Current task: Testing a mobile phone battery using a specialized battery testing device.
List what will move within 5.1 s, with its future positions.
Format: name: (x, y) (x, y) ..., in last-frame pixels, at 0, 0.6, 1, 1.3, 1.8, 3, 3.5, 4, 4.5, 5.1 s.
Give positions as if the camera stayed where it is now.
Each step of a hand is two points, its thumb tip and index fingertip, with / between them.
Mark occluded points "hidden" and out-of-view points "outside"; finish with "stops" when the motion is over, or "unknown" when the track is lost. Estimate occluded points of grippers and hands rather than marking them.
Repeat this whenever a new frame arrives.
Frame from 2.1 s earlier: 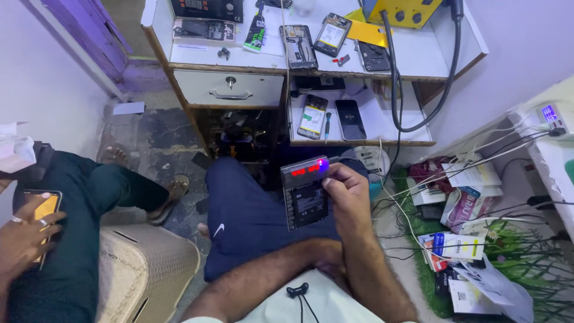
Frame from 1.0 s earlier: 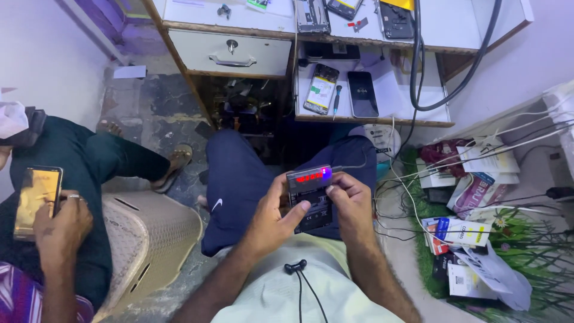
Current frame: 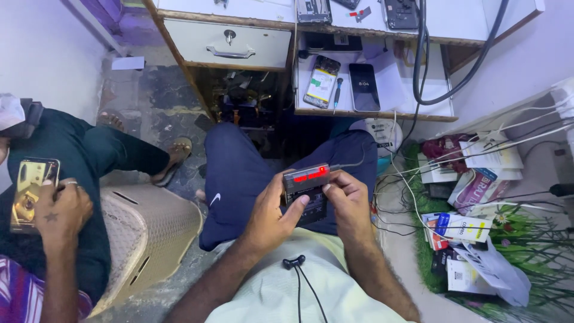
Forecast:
battery tester board with red LED display: (306, 182) (305, 183) (305, 183) (306, 184) (307, 184) (277, 168) (278, 168) (280, 172) (289, 178) (293, 181)
black phone battery: (312, 207) (311, 207) (310, 206) (310, 206) (311, 206) (301, 189) (302, 190) (302, 200) stops
left hand: (306, 199)/(296, 172) (305, 198)/(297, 176) (305, 200)/(297, 180) (305, 201)/(295, 176) (306, 202)/(296, 176) (284, 184)/(271, 162) (284, 184)/(271, 162) (289, 191)/(275, 167) (296, 196)/(281, 171) (300, 199)/(282, 172)
right hand: (326, 186)/(318, 181) (325, 188)/(317, 180) (323, 188)/(318, 180) (324, 188)/(319, 180) (326, 189)/(320, 181) (286, 212)/(310, 164) (289, 209)/(310, 164) (308, 185)/(307, 165) (313, 175)/(311, 170) (314, 175)/(313, 172)

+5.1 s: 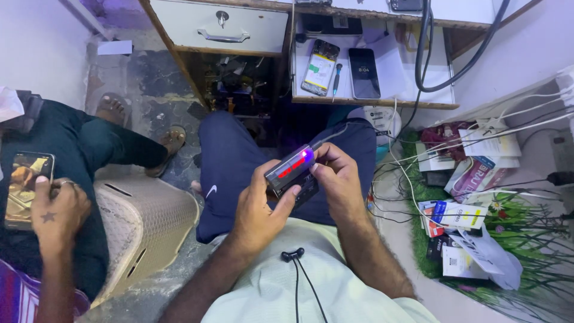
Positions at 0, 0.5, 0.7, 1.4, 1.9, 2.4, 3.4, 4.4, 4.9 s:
battery tester board with red LED display: (290, 171) (290, 172) (290, 172) (293, 173) (294, 174) (294, 174) (297, 174) (300, 177) (300, 177)
black phone battery: (303, 190) (304, 191) (304, 192) (306, 197) (307, 198) (308, 200) stops
left hand: (297, 190)/(279, 161) (298, 190)/(279, 161) (297, 190)/(280, 161) (299, 192)/(284, 162) (300, 192)/(285, 163) (300, 193)/(286, 163) (301, 194)/(287, 164) stops
right hand: (312, 165)/(311, 161) (312, 165)/(312, 162) (313, 167)/(311, 163) (317, 172)/(316, 167) (319, 173)/(317, 168) (318, 174)/(317, 169) (320, 174)/(319, 168) (322, 178)/(321, 171) (323, 179)/(321, 171)

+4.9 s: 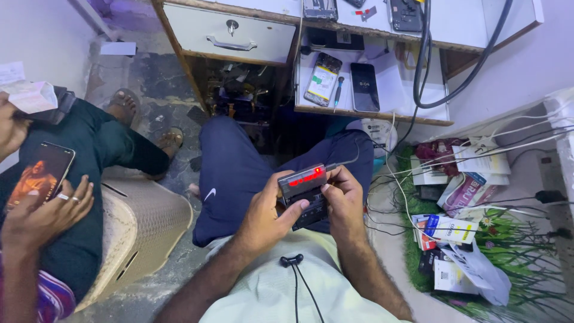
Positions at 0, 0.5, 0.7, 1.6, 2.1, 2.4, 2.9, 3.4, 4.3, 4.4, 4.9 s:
battery tester board with red LED display: (303, 185) (304, 185) (304, 185) (303, 185) (304, 185) (302, 186) (302, 186) (303, 186) (312, 178) (316, 176) (323, 174)
black phone battery: (311, 209) (311, 208) (312, 207) (311, 207) (312, 206) (311, 208) (310, 208) (311, 207) (316, 201) (319, 199) (321, 197)
left hand: (305, 204)/(293, 174) (306, 204)/(294, 173) (307, 203)/(295, 174) (306, 204)/(294, 174) (306, 203)/(294, 174) (305, 204)/(293, 174) (305, 203)/(294, 175) (304, 203)/(294, 173) (311, 210)/(305, 180) (311, 212)/(306, 185) (316, 219)/(314, 190)
right hand: (325, 187)/(323, 180) (326, 187)/(324, 179) (326, 187)/(325, 179) (325, 187)/(323, 180) (325, 187)/(323, 179) (324, 188)/(323, 180) (324, 187)/(322, 178) (324, 187)/(322, 178) (333, 183)/(331, 174) (337, 181)/(335, 172) (343, 180)/(342, 170)

